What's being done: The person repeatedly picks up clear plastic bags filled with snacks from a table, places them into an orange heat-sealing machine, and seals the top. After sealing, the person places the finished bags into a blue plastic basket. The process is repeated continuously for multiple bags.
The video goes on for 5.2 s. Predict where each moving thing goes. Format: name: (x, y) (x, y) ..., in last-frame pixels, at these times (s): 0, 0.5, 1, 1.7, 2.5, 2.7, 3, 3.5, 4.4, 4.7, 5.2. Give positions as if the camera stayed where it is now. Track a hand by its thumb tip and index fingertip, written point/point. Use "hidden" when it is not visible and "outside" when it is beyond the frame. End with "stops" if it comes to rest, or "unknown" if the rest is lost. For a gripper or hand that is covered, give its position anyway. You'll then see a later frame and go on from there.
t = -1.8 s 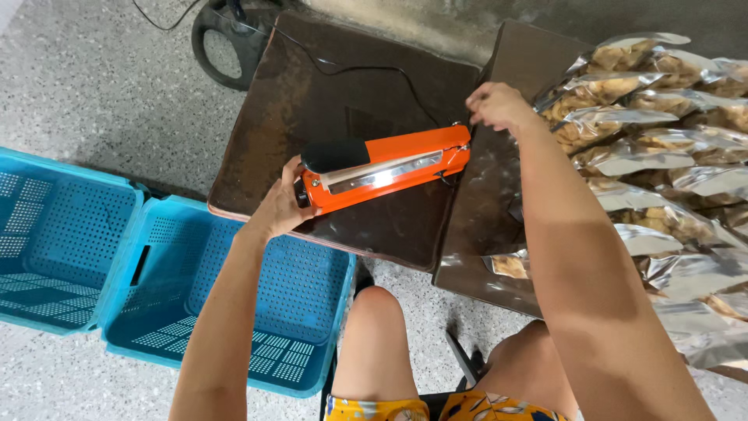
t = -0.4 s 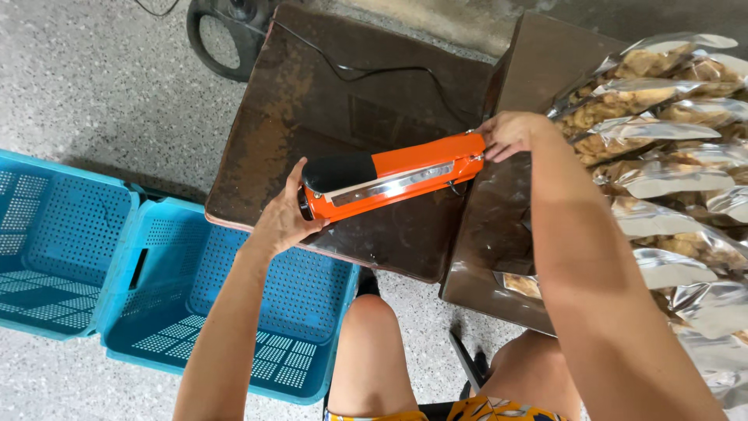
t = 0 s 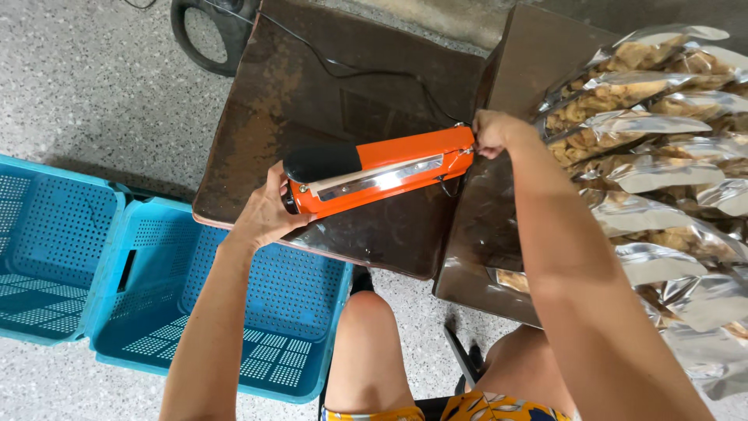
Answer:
orange heat sealer: (381, 173) (383, 173) (375, 171) (390, 162) (390, 162) (390, 162) (390, 162) (386, 168) (393, 168) (396, 170) (396, 174)
clear bag of snacks: (513, 280) (513, 280) (513, 280) (513, 280) (467, 294) (443, 283) (411, 255) (385, 234) (388, 236) stops
left hand: (313, 220)/(288, 158) (315, 219)/(294, 160) (302, 213)/(276, 189) (489, 287)/(483, 252) (461, 256)/(457, 253) (424, 229)/(426, 229) (341, 106)/(335, 99) (344, 118)/(328, 125) (345, 134)/(335, 136) (347, 135)/(342, 129) (352, 138)/(344, 132)
right hand: (479, 146)/(476, 147) (488, 141)/(488, 129) (425, 138)/(419, 114) (470, 301)/(469, 281) (504, 349)/(490, 278) (471, 319)/(461, 267) (434, 269)/(422, 244) (397, 230)/(388, 213) (396, 237)/(392, 218) stops

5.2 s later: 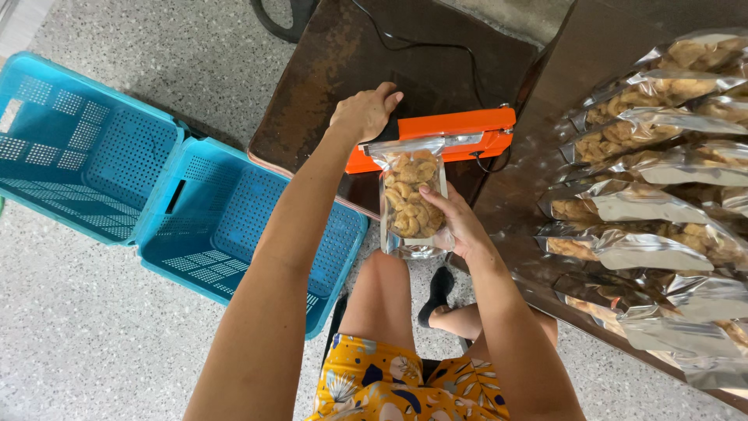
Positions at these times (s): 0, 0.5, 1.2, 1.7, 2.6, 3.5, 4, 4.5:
orange heat sealer: (430, 139) (430, 139) (430, 139) (431, 138) (431, 138) (428, 116) stops
clear bag of snacks: (414, 196) (414, 197) (414, 198) (414, 197) (414, 196) (412, 214) (418, 231) (341, 236)
left hand: (399, 93)/(391, 90) (397, 94)/(390, 91) (396, 93)/(390, 91) (395, 93)/(389, 89) (400, 95)/(392, 91) (427, 79)/(428, 66) (402, 161)/(399, 157) (330, 192)/(335, 183)
right hand: (425, 189)/(419, 177) (424, 189)/(418, 179) (424, 189)/(420, 178) (425, 189)/(419, 177) (425, 187)/(420, 178) (424, 217)/(424, 191) (431, 244)/(434, 210) (349, 262)/(357, 211)

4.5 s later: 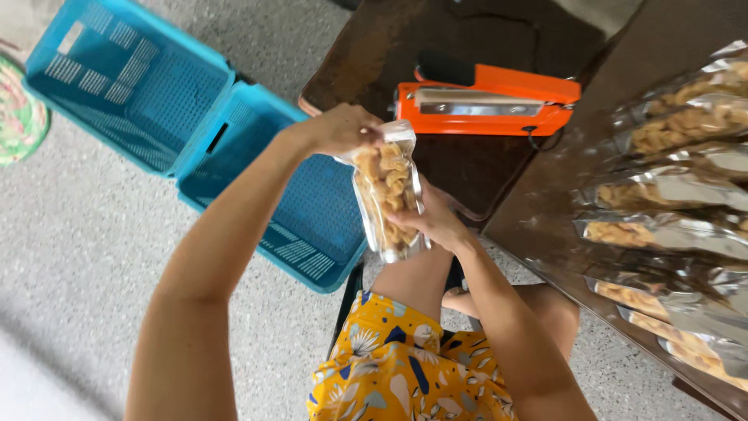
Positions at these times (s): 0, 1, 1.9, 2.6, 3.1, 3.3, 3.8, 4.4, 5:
blue plastic basket: (280, 187) (292, 179) (294, 180) (270, 201) (251, 217) (257, 221) (277, 192) (259, 180) (259, 180)
clear bag of snacks: (387, 191) (327, 209) (314, 158) (296, 185) (271, 168) (284, 170) (290, 167) (259, 196) (285, 251)
left hand: (380, 146)/(385, 139) (317, 211)/(313, 208) (384, 222)/(371, 203) (335, 277)/(341, 259) (322, 216)/(299, 197) (325, 222)/(323, 200) (341, 218)/(349, 191) (251, 203)/(243, 179) (278, 260)/(282, 249)
right hand: (389, 219)/(401, 172) (387, 192)/(399, 161) (331, 150)/(318, 141) (312, 167)/(305, 159) (291, 157)/(282, 150) (303, 157)/(292, 150) (309, 157)/(299, 149) (262, 192)/(248, 186) (298, 195)/(291, 189)

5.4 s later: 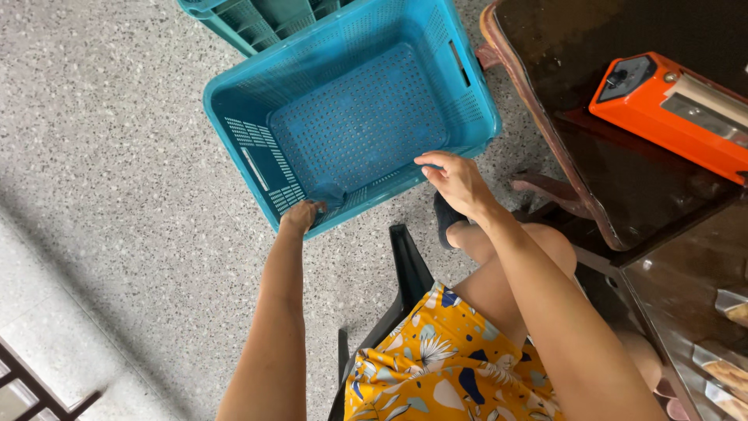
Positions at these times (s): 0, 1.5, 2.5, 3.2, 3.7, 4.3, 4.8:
orange heat sealer: (678, 115) (678, 115) (678, 115) (743, 150) (738, 150) stops
left hand: (310, 211)/(326, 207) outside outside outside outside outside outside
right hand: (425, 169)/(418, 161) outside outside outside outside outside outside

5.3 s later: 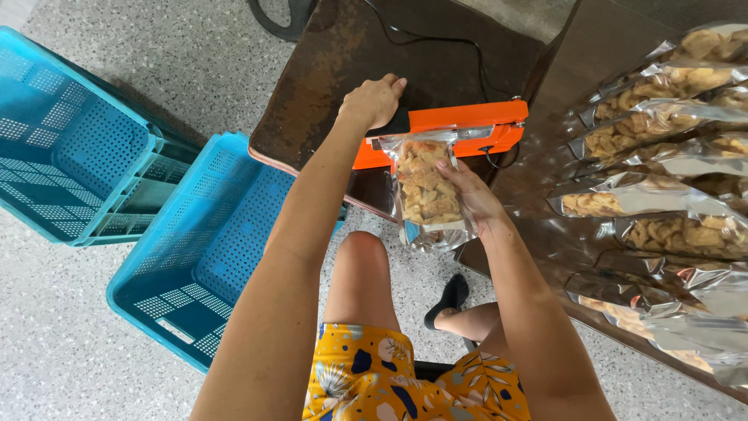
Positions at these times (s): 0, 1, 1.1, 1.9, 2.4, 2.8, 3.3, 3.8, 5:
orange heat sealer: (439, 132) (440, 131) (440, 131) (440, 129) (448, 117) (448, 117) (448, 117) (448, 117) (443, 132)
clear bag of snacks: (429, 188) (430, 189) (430, 189) (431, 190) (382, 229) (338, 240) (218, 238) (259, 274) (267, 290)
left hand: (400, 80)/(394, 84) (398, 82)/(393, 87) (398, 82)/(393, 85) (407, 71)/(397, 72) (373, 134)/(378, 125) (288, 192)/(285, 184) (204, 216)/(216, 203) (260, 282)/(263, 266) (343, 149)/(339, 135)
right hand: (441, 162)/(430, 156) (441, 163)/(430, 157) (441, 163)/(431, 156) (441, 165)/(430, 158) (387, 216)/(388, 183) (344, 233)/(350, 193) (258, 250)/(255, 204) (321, 239)/(317, 225) (379, 179)/(382, 159)

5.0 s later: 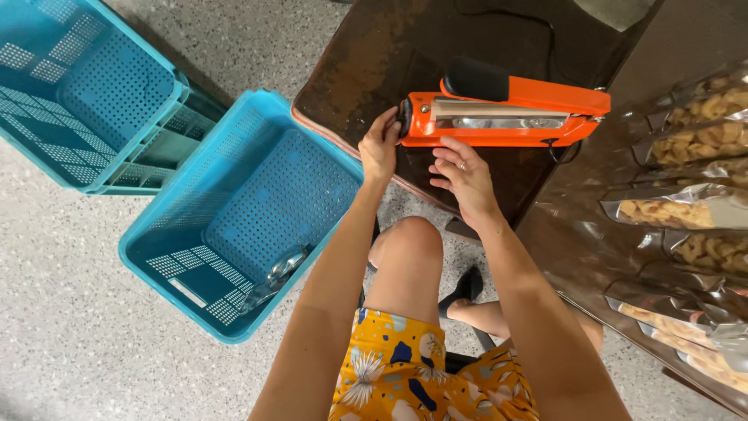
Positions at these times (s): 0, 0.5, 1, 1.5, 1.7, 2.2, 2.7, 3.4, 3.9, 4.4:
orange heat sealer: (503, 115) (499, 114) (535, 112) (535, 112) (535, 112) (535, 112) (534, 125) (524, 121) (520, 120) (517, 120)
clear bag of snacks: (676, 210) (676, 210) (676, 210) (658, 187) (579, 200) (472, 221) (468, 188) (470, 175) stops
left hand: (396, 123)/(392, 108) (396, 123)/(394, 114) (521, 136)/(524, 135) (746, 211)/outside (716, 190)/(714, 180) (588, 167)/(579, 162) (556, 17)/(533, 16) (511, 48)/(484, 57) (500, 52)/(480, 58) (495, 56)/(474, 65)
right hand: (440, 161)/(443, 139) (439, 165)/(438, 146) (548, 203)/(545, 189) (629, 249)/(639, 241) (658, 258)/(653, 245) (566, 250)/(526, 232) (558, 188)/(510, 187) (562, 159)/(518, 156) stops

